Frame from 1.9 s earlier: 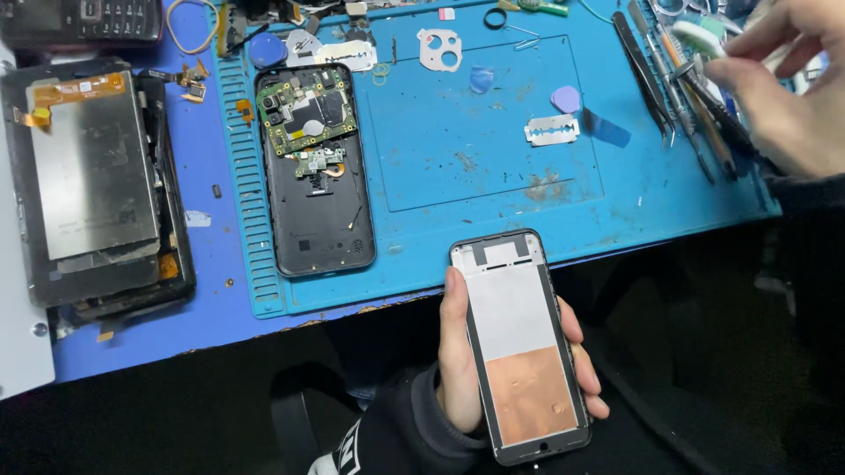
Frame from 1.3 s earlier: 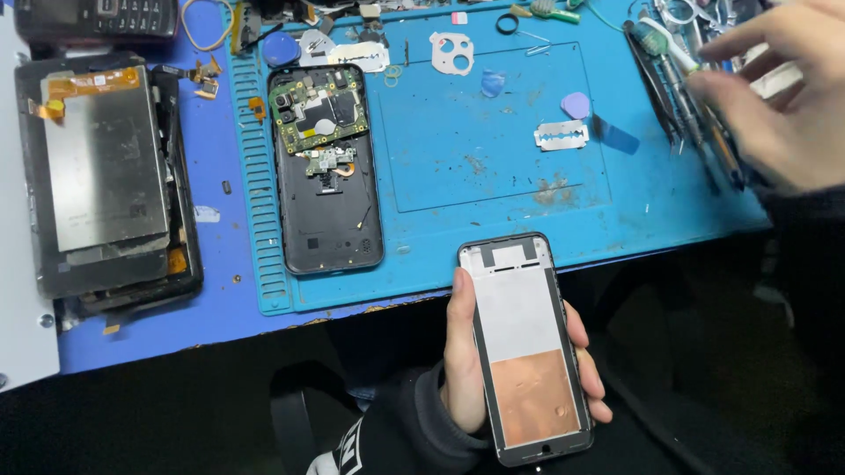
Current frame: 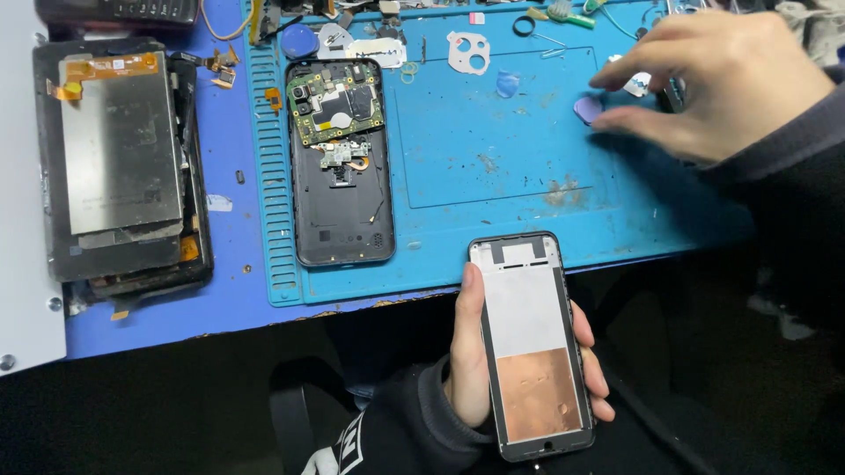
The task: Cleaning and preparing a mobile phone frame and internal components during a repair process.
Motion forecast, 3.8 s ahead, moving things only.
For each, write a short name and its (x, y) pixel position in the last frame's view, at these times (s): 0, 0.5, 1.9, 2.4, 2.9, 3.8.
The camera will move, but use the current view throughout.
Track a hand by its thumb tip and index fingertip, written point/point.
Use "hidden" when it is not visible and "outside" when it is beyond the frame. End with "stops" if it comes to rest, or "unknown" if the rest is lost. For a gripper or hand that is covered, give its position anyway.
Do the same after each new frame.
phone frame with copper and grey foil: (531, 346) (534, 345) (523, 323) stops
double-edged razor blade: (631, 78) hidden (673, 27) stops
purple plastic pry pick: (588, 110) (604, 71) outside stops
grey cleaning rag: (812, 29) (812, 29) (812, 29) outside outside (687, 212)
left hand: (458, 265)/(568, 350) (460, 263)/(570, 350) (463, 247)/(572, 328) (462, 239)/(576, 321) (462, 235)/(578, 316) (457, 238)/(569, 324)
right hand: (609, 115)/(610, 69) (597, 89)/(618, 61) outside (555, 166)/(564, 130) (395, 294)/(392, 276) (634, 244)/(637, 197)

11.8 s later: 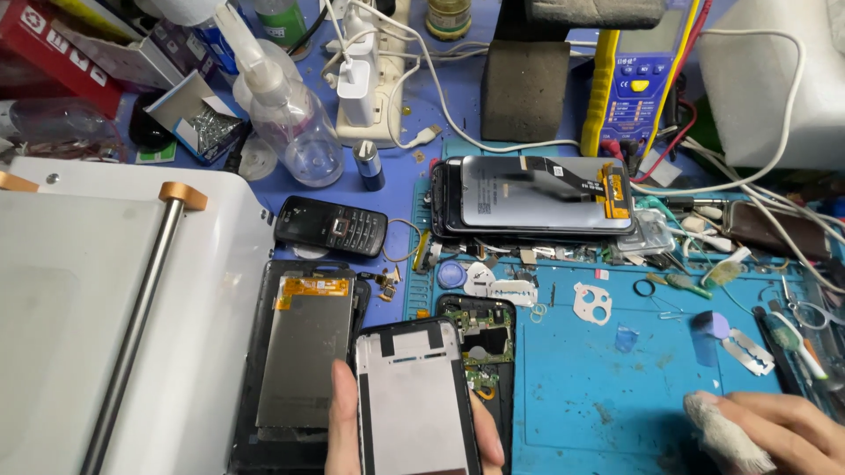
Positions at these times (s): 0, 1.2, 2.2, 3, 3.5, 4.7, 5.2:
phone frame with copper and grey foil: (415, 442) (422, 416) (421, 420) (433, 425) (436, 427) (439, 436) (429, 433)
grey cleaning rag: hidden (535, 357) (622, 424) (668, 368) (764, 409) (701, 399) (635, 380)
small blue film scrap: (626, 339) (626, 339) (626, 339) (626, 339) (626, 339) (667, 358) (639, 303)
left hand: (325, 366)/(466, 380) (320, 357)/(481, 404) (316, 359)/(472, 390) (334, 368)/(480, 395) (344, 367)/(488, 398) (339, 366)/(498, 406) (324, 365)/(482, 400)

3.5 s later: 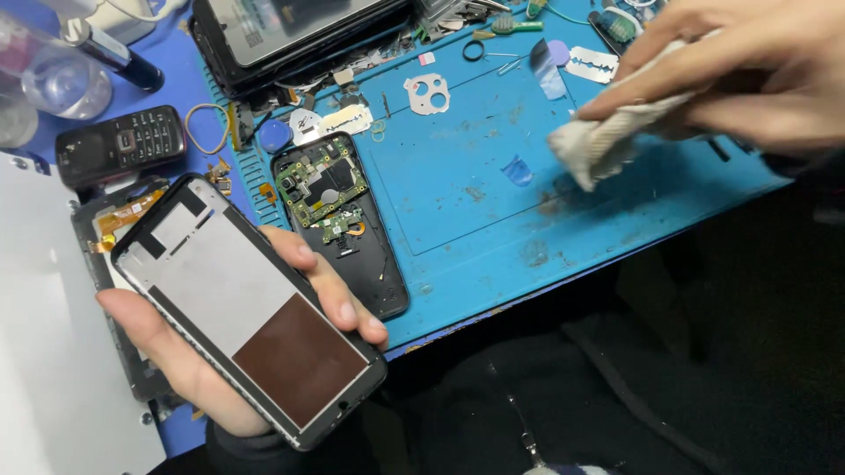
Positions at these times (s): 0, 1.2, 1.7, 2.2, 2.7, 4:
grey cleaning rag: (610, 135) (554, 154) (477, 164) (417, 131) (655, 258) (581, 278)
small blue film scrap: (518, 172) (499, 124) (429, 67) stops
left hand: (87, 304)/(292, 256) (83, 306)/(300, 259) (64, 314)/(276, 261) (95, 303)/(282, 244) (75, 297)/(284, 251) (63, 304)/(291, 257)
right hand: (672, 122)/(604, 120) (513, 144)/(510, 120) (496, 157)/(491, 115) (465, 144)/(383, 105) (693, 252)/(639, 270) (548, 211)/(481, 197)

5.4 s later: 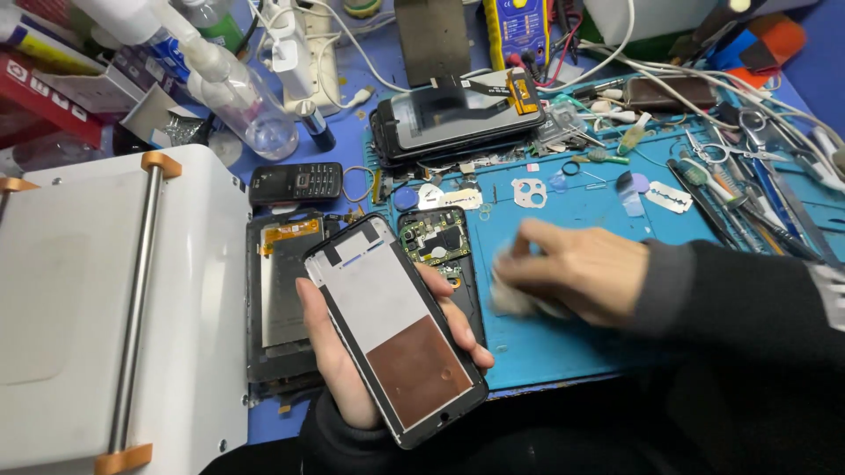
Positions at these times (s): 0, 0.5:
right hand: (574, 323)/(540, 304) (586, 342)/(515, 315)

